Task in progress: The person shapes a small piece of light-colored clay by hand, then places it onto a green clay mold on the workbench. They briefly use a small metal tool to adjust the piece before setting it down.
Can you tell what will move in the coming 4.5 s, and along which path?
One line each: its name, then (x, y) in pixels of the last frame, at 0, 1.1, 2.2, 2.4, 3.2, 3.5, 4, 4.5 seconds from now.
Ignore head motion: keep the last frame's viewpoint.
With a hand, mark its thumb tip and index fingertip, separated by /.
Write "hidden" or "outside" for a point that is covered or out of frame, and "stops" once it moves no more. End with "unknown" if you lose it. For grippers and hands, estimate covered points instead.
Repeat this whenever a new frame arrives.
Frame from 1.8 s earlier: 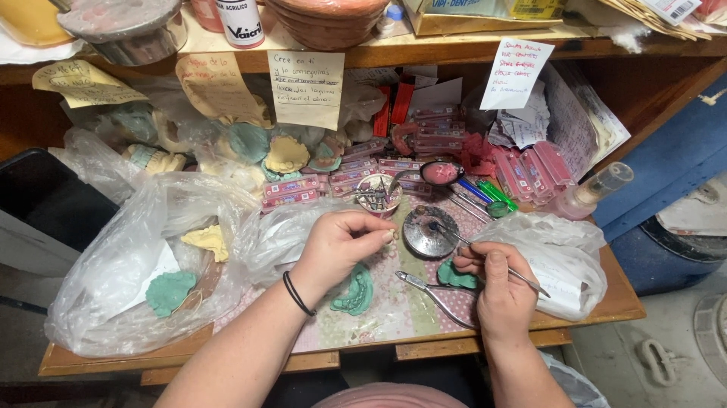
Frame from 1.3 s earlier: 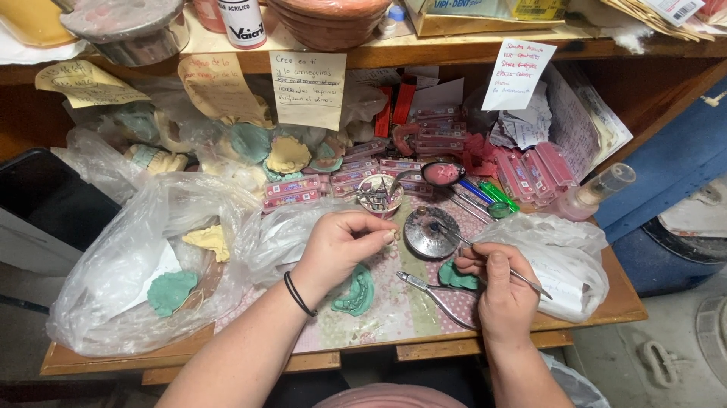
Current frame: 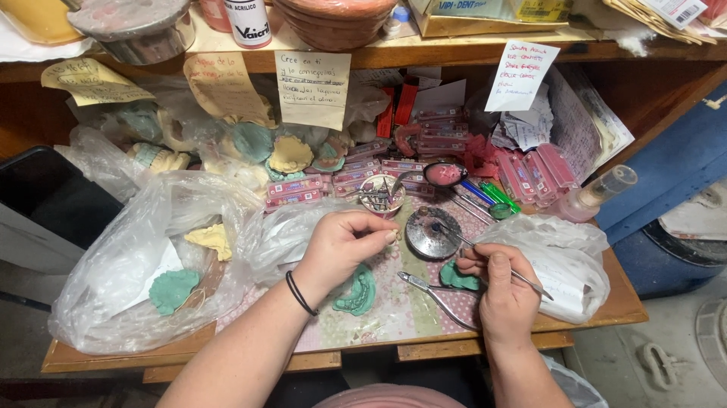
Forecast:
thin metal sculpting tool: (499, 264) (498, 263) (454, 264) (460, 265) (492, 272) (519, 260) (540, 265) (558, 269)
small white plastic bag with paper note: (554, 264) (554, 264) (554, 264) (554, 264) (554, 264) (554, 264) (554, 264) (587, 275)
left hand: (393, 235)/(397, 228) (395, 235)/(397, 229) (395, 235)/(399, 231) (393, 236)/(398, 230) (398, 235)/(383, 238) (390, 228)/(362, 231) (435, 295)/(400, 287) (445, 407)/(407, 405)
right hand: (498, 252)/(479, 251) (498, 253)/(479, 251) (457, 268)/(445, 257) (462, 266)/(450, 256) (485, 264)/(473, 253) (495, 299)/(508, 260) (575, 278)/(587, 257) (522, 281)/(562, 287)

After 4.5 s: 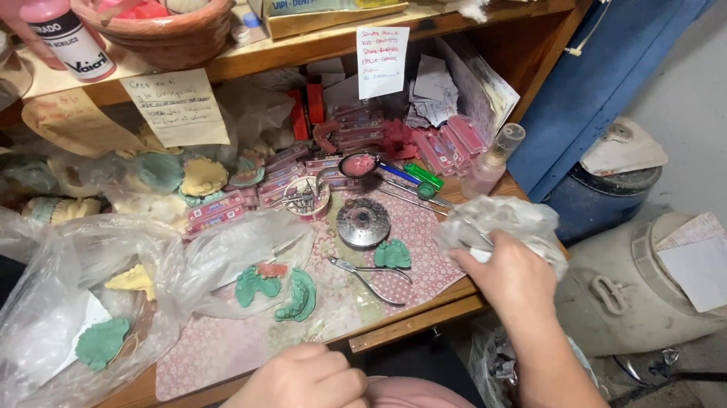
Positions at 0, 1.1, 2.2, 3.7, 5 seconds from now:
thin metal sculpting tool: (479, 232) (400, 191) (418, 216) stops
small white plastic bag with paper note: (503, 232) (519, 237) stops
left hand: (374, 392)/(341, 400) outside (283, 407)/(295, 403) outside outside
right hand: (450, 251)/(489, 248) (425, 209)/(426, 210) (446, 291)/(435, 282) (405, 379)/(392, 367) outside

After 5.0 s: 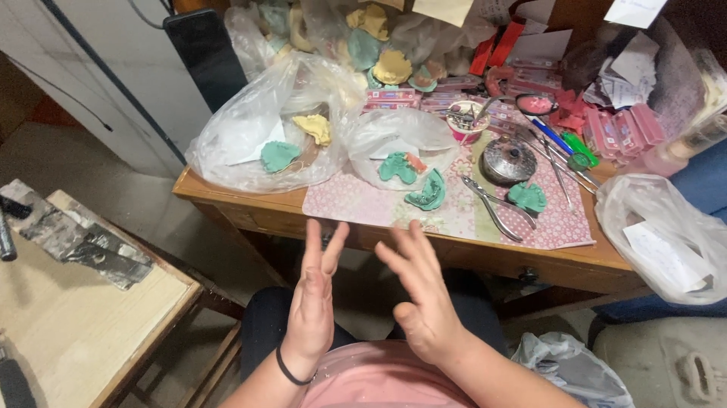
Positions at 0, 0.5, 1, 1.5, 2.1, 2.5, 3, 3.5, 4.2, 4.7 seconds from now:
green horseshoe-shaped dental mold: (428, 193) (428, 193) (428, 193) (431, 190) (433, 188) (431, 187) (254, 141) (253, 153) (251, 150) (257, 145)
left hand: (312, 272)/(311, 223) (322, 285)/(332, 295) (371, 273)/(348, 221) (424, 208)/(425, 187) (426, 201)/(425, 194) (425, 204)/(415, 202) (251, 156)/(249, 154) (250, 166)/(247, 164) (248, 166)/(243, 155) (320, 149)/(322, 144)
right hand: (404, 312)/(380, 248) (427, 277)/(417, 288) (450, 240)/(471, 212) (456, 200)/(458, 192) (457, 202)/(458, 194) (458, 201)/(459, 194) (461, 202)/(463, 197) (458, 203)/(460, 197) (452, 200)/(455, 194) (489, 212)/(487, 206)

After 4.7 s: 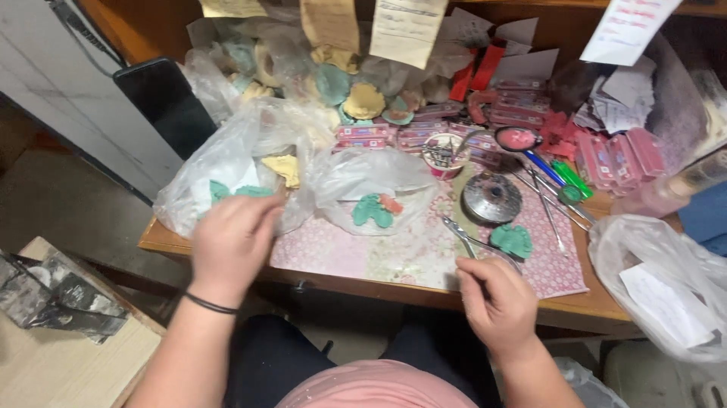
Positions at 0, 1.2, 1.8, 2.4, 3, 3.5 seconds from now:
small pink partial denture: (391, 205) (405, 204) (389, 214) (386, 214) (380, 242) (390, 236)
left hand: (278, 208)/(279, 202) (408, 208)/(405, 204) (387, 213)/(384, 205) (383, 216)/(381, 208) (386, 243)/(380, 234) (392, 241)/(389, 219)
right hand: (463, 270)/(461, 264) (492, 258)/(487, 254) (402, 220)/(402, 206) (398, 216)/(398, 203) (402, 228)/(397, 209) (431, 257)/(423, 247)

